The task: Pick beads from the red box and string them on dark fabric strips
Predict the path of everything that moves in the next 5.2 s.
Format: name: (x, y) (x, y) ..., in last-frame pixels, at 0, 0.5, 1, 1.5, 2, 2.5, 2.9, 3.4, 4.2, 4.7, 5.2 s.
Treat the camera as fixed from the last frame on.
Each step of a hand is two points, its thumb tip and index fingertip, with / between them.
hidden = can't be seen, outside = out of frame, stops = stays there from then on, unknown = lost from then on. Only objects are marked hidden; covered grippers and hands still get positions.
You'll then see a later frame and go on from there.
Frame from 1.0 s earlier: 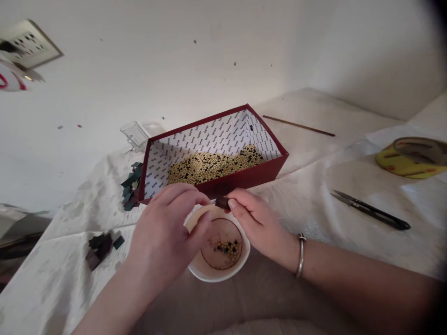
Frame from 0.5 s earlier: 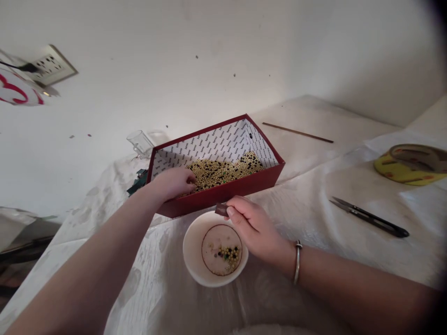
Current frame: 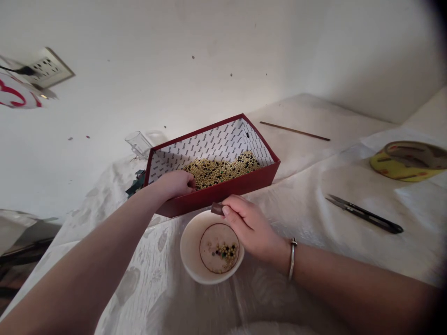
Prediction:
left hand: (193, 194)/(193, 193) (207, 199)/(214, 193) (218, 214)/(226, 202) (216, 213)/(220, 204) (212, 210)/(214, 211) (211, 213)/(212, 214) (210, 211)/(211, 212) (211, 212)/(214, 210) (198, 213)/(201, 212) (181, 179)/(183, 179) (188, 200)/(190, 200)

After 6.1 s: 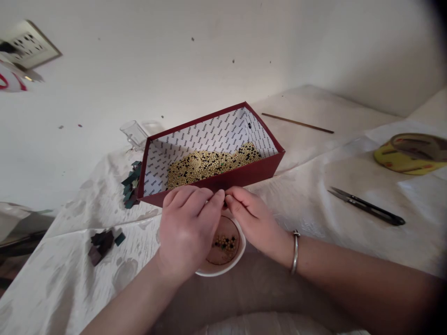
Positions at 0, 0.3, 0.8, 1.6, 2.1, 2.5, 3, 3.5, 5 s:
small dark fabric strip: (225, 200) (226, 202) (224, 200) (222, 205) (223, 203) (216, 203) (215, 204) (214, 204) (219, 204)
left hand: (216, 206)/(225, 195) (218, 207)/(227, 196) (219, 204)/(219, 206) (212, 205)/(212, 207) (216, 206)/(219, 206) (200, 210)/(202, 213) (183, 169)/(184, 171) (191, 194)/(191, 190) (212, 207)/(212, 208)
right hand: (226, 197)/(227, 210) (227, 198)/(227, 210) (226, 200)/(221, 208) (224, 203)/(222, 213) stops

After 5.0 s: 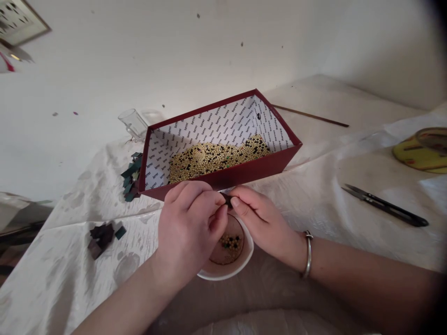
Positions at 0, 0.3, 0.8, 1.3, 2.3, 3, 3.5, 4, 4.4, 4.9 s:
small dark fabric strip: (228, 200) (228, 201) (227, 201) (228, 200) (226, 201) (221, 203) stops
left hand: (221, 203)/(221, 204) (219, 205)/(221, 207) (219, 205)/(220, 204) (221, 207)/(225, 204) (216, 202)/(218, 205) (172, 175)/(175, 177) (190, 180)/(191, 176) (189, 186)/(190, 183) (188, 178)/(187, 178) (214, 200)/(215, 196)

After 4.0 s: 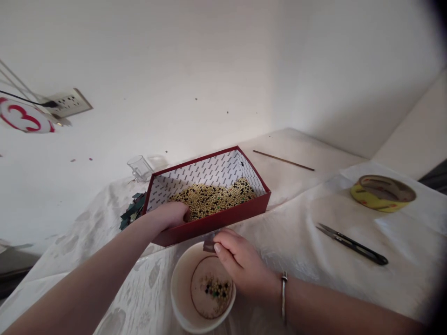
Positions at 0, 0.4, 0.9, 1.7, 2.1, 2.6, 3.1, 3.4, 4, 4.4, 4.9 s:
small dark fabric strip: (210, 246) (208, 245) (210, 244) (211, 252) (219, 235) (225, 228) (225, 229) (223, 228) (220, 230) stops
left hand: (185, 227)/(187, 225) (185, 220)/(184, 220) (202, 245)/(203, 242) (202, 250)/(205, 244) (160, 246)/(161, 241) (167, 248)/(171, 247) (166, 248)/(170, 247) stops
right hand: (216, 245)/(216, 256) (216, 245)/(215, 255) (217, 242)/(216, 254) (215, 249)/(213, 259) (226, 236)/(220, 245) (230, 227)/(225, 232) (229, 228)/(225, 233) (229, 227)/(223, 234) (227, 229)/(222, 238) stops

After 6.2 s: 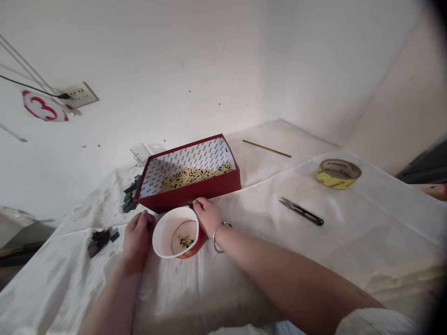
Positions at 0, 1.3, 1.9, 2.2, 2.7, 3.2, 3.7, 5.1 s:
small dark fabric strip: (191, 202) (182, 195) (171, 191) (167, 193) (169, 196) (167, 197) (169, 198) (180, 187)
left hand: (150, 212)/(154, 223) (163, 203)/(168, 196) (166, 196)/(169, 189) (165, 196)/(163, 192) (163, 197)/(164, 195) (160, 196)/(160, 195) (162, 201)/(163, 199) (166, 209)/(167, 212)
right hand: (195, 202)/(191, 207) (183, 194)/(185, 205) (172, 192)/(176, 202) (170, 192)/(169, 202) (171, 194)/(171, 203) (171, 194)/(170, 204) (174, 198)/(172, 205) (181, 191)/(186, 196)

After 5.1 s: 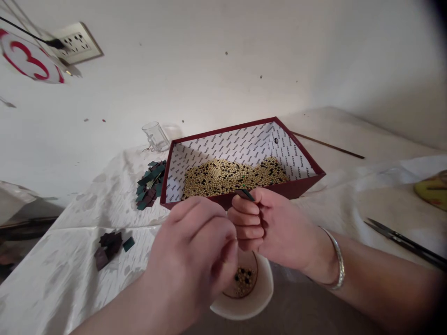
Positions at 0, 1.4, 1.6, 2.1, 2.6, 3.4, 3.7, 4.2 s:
small dark fabric strip: (244, 195) (224, 212) (224, 216) (238, 186) (255, 172) (251, 172) (249, 172) (248, 184)
left hand: (230, 236)/(234, 244) (218, 212)/(212, 192) (218, 210)/(210, 191) (180, 180)/(182, 186) (208, 187)/(209, 184) (204, 196)/(202, 194) (202, 190)/(201, 190) (235, 193)/(238, 190)
right hand: (248, 203)/(259, 214) (226, 217)/(209, 201) (223, 228)/(207, 204) (235, 195)/(233, 178) (251, 176)/(250, 169) (254, 173)/(245, 167) (254, 171)/(244, 166) (252, 182)/(235, 178)

